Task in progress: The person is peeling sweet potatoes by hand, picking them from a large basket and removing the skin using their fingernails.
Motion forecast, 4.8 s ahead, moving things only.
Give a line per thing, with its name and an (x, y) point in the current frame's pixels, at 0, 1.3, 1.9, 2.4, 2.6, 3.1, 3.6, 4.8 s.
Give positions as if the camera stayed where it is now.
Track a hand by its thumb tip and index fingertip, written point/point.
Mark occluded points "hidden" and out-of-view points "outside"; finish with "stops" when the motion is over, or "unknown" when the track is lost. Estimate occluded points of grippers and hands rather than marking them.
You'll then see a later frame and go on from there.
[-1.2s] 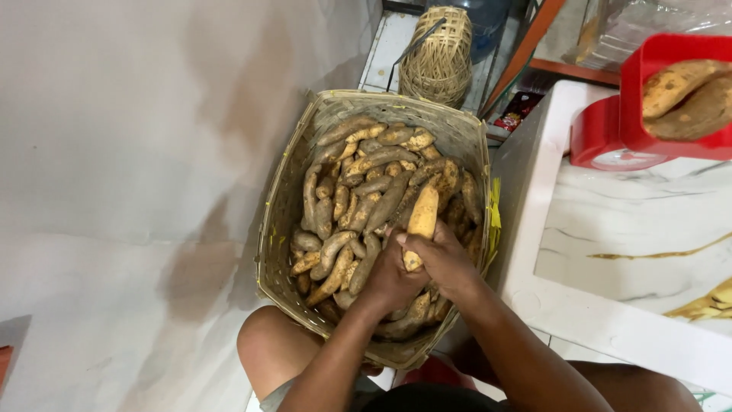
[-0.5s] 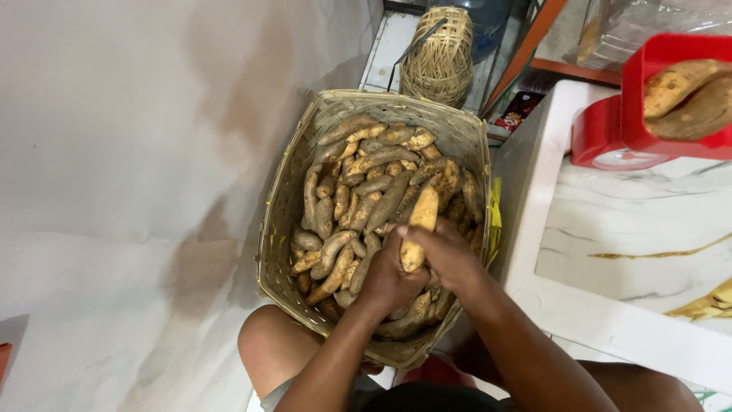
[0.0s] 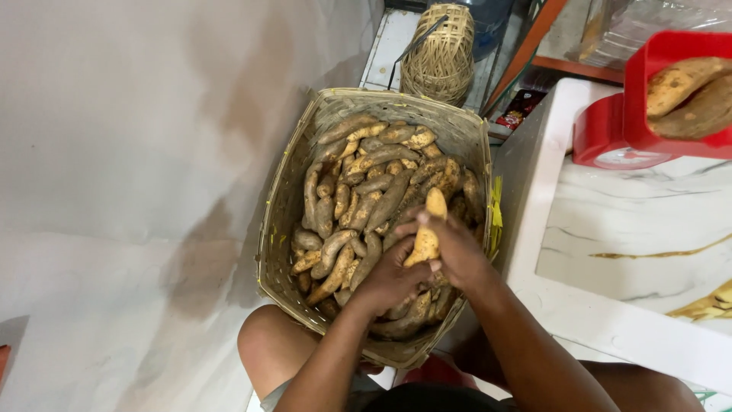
long pale yellow sweet potato: (428, 230) (417, 225) (420, 243) (422, 247) (418, 250) stops
left hand: (434, 263)/(434, 249) (422, 258)/(416, 232) (419, 240)/(425, 233) (418, 244)/(433, 247) (404, 233)/(428, 251) (405, 232)/(431, 252) (403, 232)/(430, 251) (406, 239)/(433, 253)
right hand: (422, 211)/(407, 220) (401, 225)/(405, 212) (419, 205)/(411, 209) (422, 201)/(406, 210) (405, 221)/(407, 223) (411, 213)/(409, 228) (413, 223)/(412, 217) (426, 223)/(415, 225)

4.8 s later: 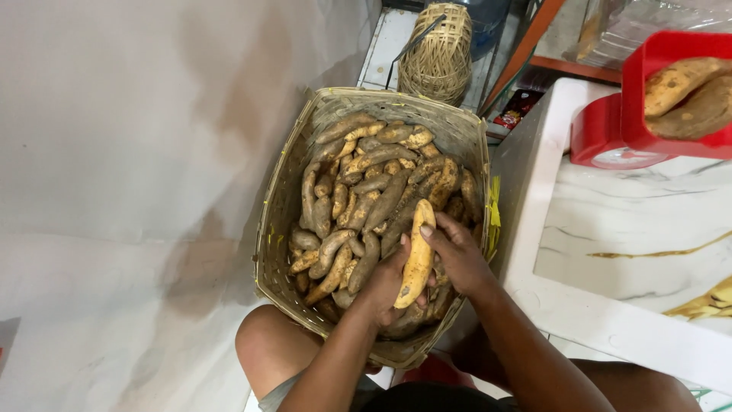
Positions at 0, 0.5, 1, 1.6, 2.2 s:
long pale yellow sweet potato: (419, 254) (417, 247) (419, 240) (421, 241) (421, 234)
left hand: (404, 238)/(432, 252) (406, 234)/(417, 228) (412, 234)/(423, 234) (394, 233)/(417, 235) (434, 262)/(426, 239)
right hand: (425, 222)/(413, 224) (402, 220)/(404, 208) (401, 204)/(403, 217) (402, 220)/(401, 213) (404, 236)/(396, 221)

